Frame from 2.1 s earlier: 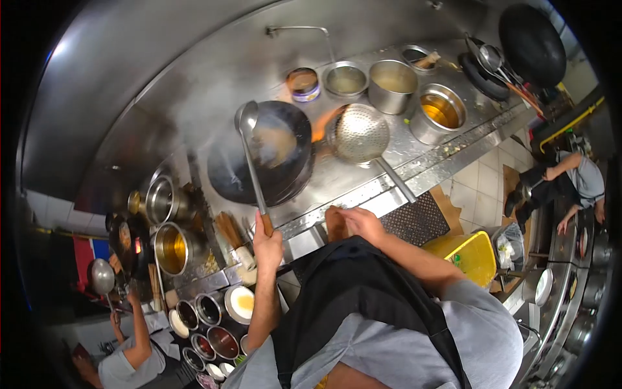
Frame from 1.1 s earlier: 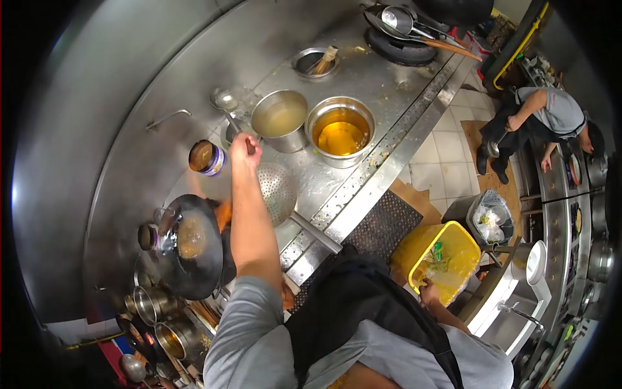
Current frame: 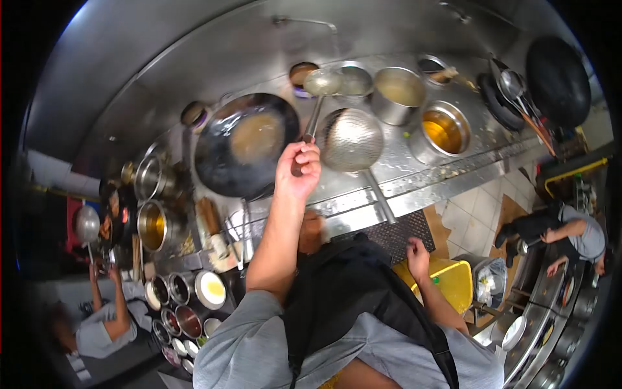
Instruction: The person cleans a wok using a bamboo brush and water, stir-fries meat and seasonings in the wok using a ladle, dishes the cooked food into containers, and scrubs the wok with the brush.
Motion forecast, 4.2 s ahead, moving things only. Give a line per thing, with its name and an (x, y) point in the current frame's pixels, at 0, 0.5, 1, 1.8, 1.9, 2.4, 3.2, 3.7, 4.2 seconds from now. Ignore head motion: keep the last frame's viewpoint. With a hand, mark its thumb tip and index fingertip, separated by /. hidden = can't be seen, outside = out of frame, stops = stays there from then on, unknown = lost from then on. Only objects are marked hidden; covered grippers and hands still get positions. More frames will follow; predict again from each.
long steel ladle with wooden handle: (313, 119) (181, 204) (176, 182) (204, 209) (204, 205) (210, 199) (204, 204) (198, 197) (199, 205)
bamboo brush with white handle: (213, 227) (208, 223) (225, 228) (245, 156) (244, 154) (251, 148) (246, 149) (233, 122) (262, 147)
left hand: (300, 142)/(307, 139) (189, 244)/(192, 224) (183, 231)/(180, 209) (204, 240)/(216, 228) (205, 238)/(217, 226) (221, 234)/(225, 223) (199, 238)/(213, 227) (190, 246)/(188, 232) (175, 237)/(171, 239)
right hand: (408, 246)/(409, 238) (217, 250)/(217, 235) (239, 231)/(243, 224) (252, 162)/(252, 149) (253, 162)/(254, 147) (260, 155)/(261, 140) (254, 163)/(255, 148) (245, 142)/(250, 124) (265, 148)/(268, 133)

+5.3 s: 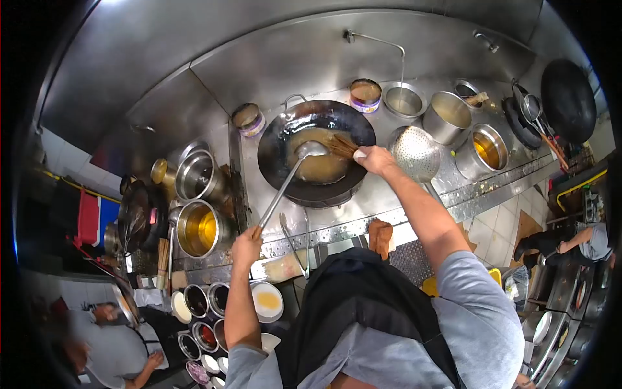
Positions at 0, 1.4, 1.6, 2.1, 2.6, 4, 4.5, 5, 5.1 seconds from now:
long steel ladle with wooden handle: (280, 193) (482, 144) (491, 156) (493, 164) stops
bamboo brush with white handle: (347, 150) (501, 225) (511, 226) (446, 170) (304, 176) (328, 155) (330, 141) (327, 144) (335, 160)
left hand: (260, 235)/(257, 226) (458, 185)/(457, 168) (480, 178)/(477, 181) (447, 219)/(429, 186) (295, 187)/(295, 172) (326, 162)/(323, 157) (330, 155)/(324, 150) (330, 158)/(322, 151) (331, 176)/(326, 170)
right hand: (356, 157)/(359, 145) (501, 253)/(505, 243) (504, 254)/(509, 246) (436, 237)/(444, 214) (329, 205)/(331, 203) (334, 206)/(332, 205) stops

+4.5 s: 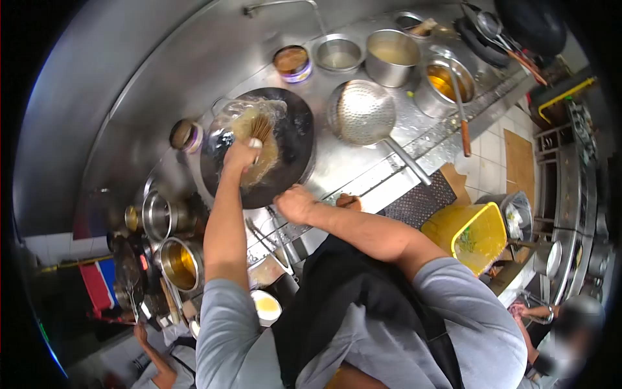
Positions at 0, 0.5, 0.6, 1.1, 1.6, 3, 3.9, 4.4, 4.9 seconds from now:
black wok: (258, 147) (256, 149) (255, 150) (255, 151) (260, 154) (254, 161) (257, 146) stops
long steel ladle with wooden handle: (458, 100) (458, 100) (458, 100) (458, 100) (458, 100) (458, 100) (393, 75) (360, 64) (367, 94)
bamboo brush with white handle: (258, 136) (258, 139) (269, 156) (254, 150) (205, 167) (245, 238) stops
left hand: (261, 152)/(256, 148) (264, 154)/(255, 149) (269, 177)/(263, 170) (259, 168)/(251, 161) (210, 189)/(198, 179) (246, 241)/(249, 236) (286, 234)/(280, 223) (298, 244)/(293, 234) (289, 202)/(282, 198)
right hand: (284, 206)/(284, 204) (285, 206)/(287, 204) (282, 206)/(285, 203) (280, 206)/(284, 204) (288, 207)/(289, 206) (274, 222)/(276, 219) (408, 113)/(407, 104) (368, 64)/(370, 66) (418, 102)/(393, 108)

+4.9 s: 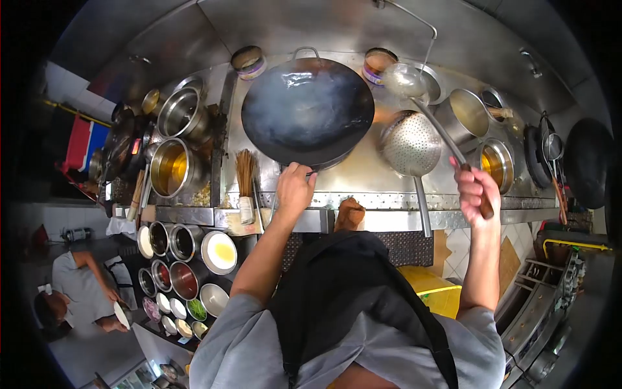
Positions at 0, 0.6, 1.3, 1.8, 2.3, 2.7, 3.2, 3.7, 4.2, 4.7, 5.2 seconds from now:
long steel ladle with wooden handle: (443, 134) (426, 128) (443, 107) (432, 139) (387, 188) (500, 184) (492, 186) stops
bamboo brush with white handle: (245, 186) (245, 186) (245, 186) (245, 181) (243, 184) (219, 163) (295, 120) (301, 111) (303, 129) (305, 109) (316, 136)
left hand: (313, 175)/(309, 168) (294, 200)/(294, 190) (286, 227)/(288, 220) (254, 207)/(239, 193) (251, 206)/(236, 195) (219, 194)/(221, 181) (286, 135)/(287, 120) (288, 120)/(286, 115) (293, 131)/(295, 118) (293, 118)/(296, 109) (302, 142)/(303, 131)
right hand: (475, 168)/(453, 159) (440, 180)/(436, 161) (451, 110)/(453, 113) (466, 171)/(443, 161) (395, 233)/(397, 205) (477, 210)/(489, 202) (399, 170)/(408, 152) (298, 173)/(298, 174) (300, 175)/(299, 178) (303, 176)/(303, 178) (306, 178)/(304, 180)

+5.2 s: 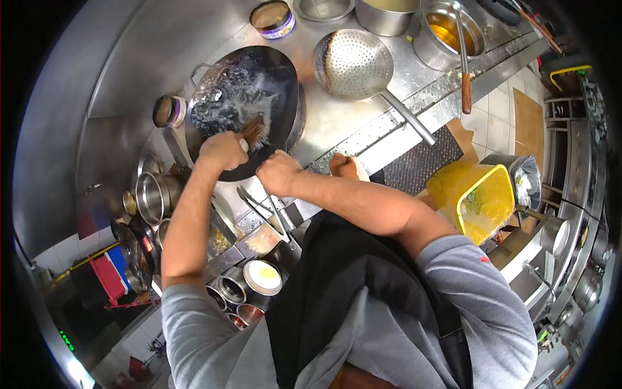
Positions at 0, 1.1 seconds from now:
bamboo brush with white handle: (248, 136) (217, 120)
left hand: (241, 152)/(238, 140) (217, 142)/(214, 129)

